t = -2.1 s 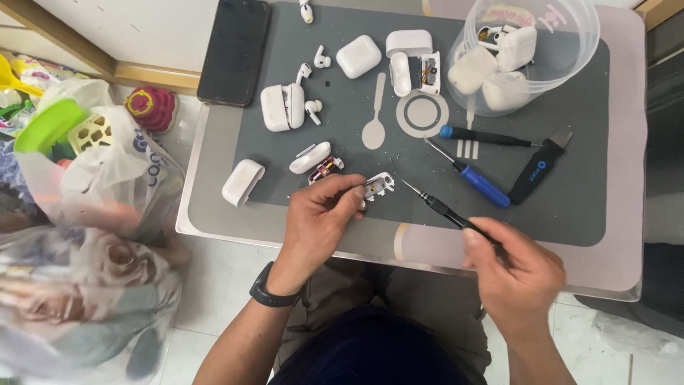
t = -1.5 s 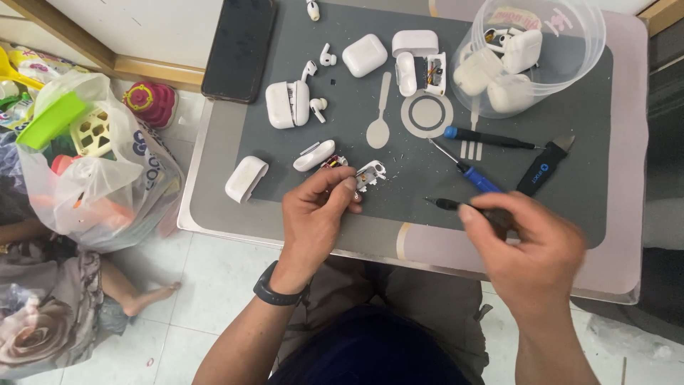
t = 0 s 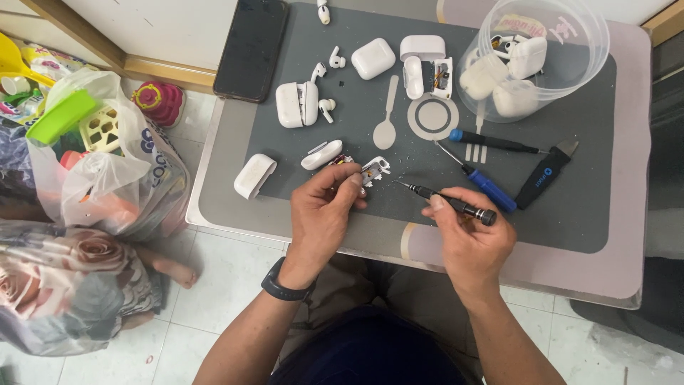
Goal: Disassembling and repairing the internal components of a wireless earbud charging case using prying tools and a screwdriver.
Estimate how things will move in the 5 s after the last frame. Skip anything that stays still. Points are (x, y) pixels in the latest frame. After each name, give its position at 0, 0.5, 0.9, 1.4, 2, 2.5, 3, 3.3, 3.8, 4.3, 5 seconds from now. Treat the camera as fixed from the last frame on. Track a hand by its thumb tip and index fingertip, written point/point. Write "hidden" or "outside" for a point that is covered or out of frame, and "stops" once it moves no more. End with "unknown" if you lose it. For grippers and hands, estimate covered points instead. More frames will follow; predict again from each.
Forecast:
white earbud case inner frame: (373, 171) (375, 172) (376, 172) (371, 172) (374, 171) (373, 171) (379, 179) (383, 183) (382, 183) (380, 180) (386, 180)
black precision screwdriver: (447, 201) (443, 198) (516, 228) (476, 213) (450, 238) (453, 235) (465, 247) (446, 256) (430, 250) (441, 223) (449, 221)
blue-handled flat screwdriver: (476, 176) (476, 176) (476, 176) (459, 198) (426, 221) (425, 219) (431, 222) (427, 228) (416, 220) (411, 210) (417, 209)
left hand: (359, 178)/(361, 167) (360, 179)/(362, 168) (360, 179)/(362, 168) (355, 179)/(358, 168) (356, 178)/(364, 172) (356, 177)/(363, 171) (363, 182)/(372, 179) (366, 185)/(375, 183) (367, 186)/(375, 186) (362, 183)/(375, 175) (369, 180)/(380, 175)
right hand: (433, 198)/(441, 193) (431, 198)/(438, 194) (506, 201)/(497, 207) (461, 222)/(465, 196) (431, 234)/(424, 210) (430, 229)/(423, 208) (436, 233)/(438, 219) (440, 228)/(437, 228) (425, 241)/(426, 221) (429, 232)/(417, 209) (437, 229)/(422, 205)

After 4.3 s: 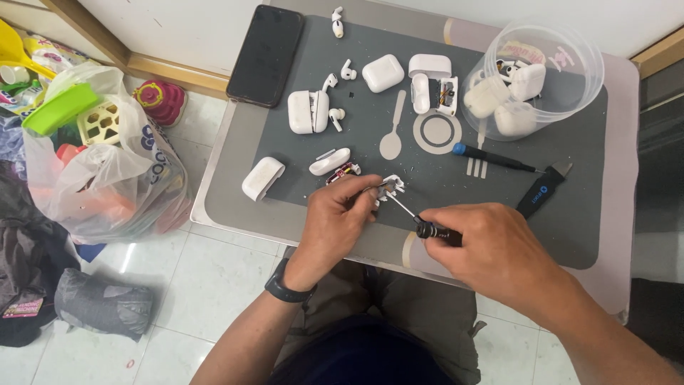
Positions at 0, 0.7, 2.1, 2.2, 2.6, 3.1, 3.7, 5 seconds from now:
black precision screwdriver: (446, 233) (454, 231) (524, 185) (517, 179) (470, 185) (443, 184) (441, 183) (440, 195)
blue-handled flat screwdriver: (417, 219) (424, 218) (376, 147) (363, 150) (357, 160) (356, 153) (360, 152) (357, 146)
left hand: (372, 190)/(384, 183) (378, 188)/(389, 184) (388, 178)/(388, 151) (380, 177)/(379, 150) (376, 174)/(369, 165) (379, 173)/(366, 159) (381, 171)/(369, 159) (381, 167)/(370, 150)
right hand: (434, 241)/(422, 218) (443, 238)/(428, 215) (523, 156)/(478, 166) (536, 155)/(491, 158) (475, 178)/(461, 184) (453, 173)/(437, 180) (453, 171)/(436, 178) (438, 187)/(437, 190)

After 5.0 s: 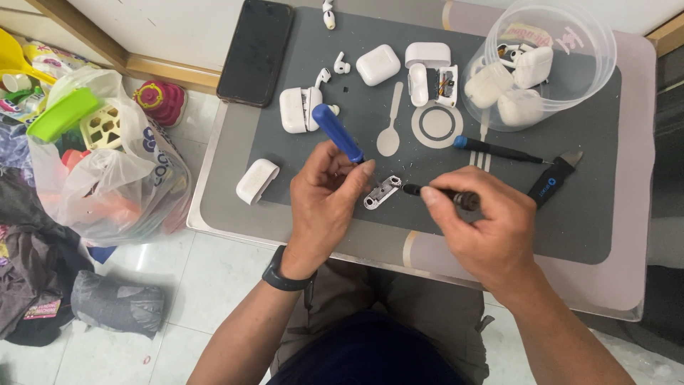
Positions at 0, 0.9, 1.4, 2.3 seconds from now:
blue-handled flat screwdriver: (346, 145) (339, 171) (342, 173) (323, 167)
left hand: (373, 166)/(360, 149) (361, 182)/(348, 163) (363, 183)/(351, 166) (351, 178)/(337, 159)

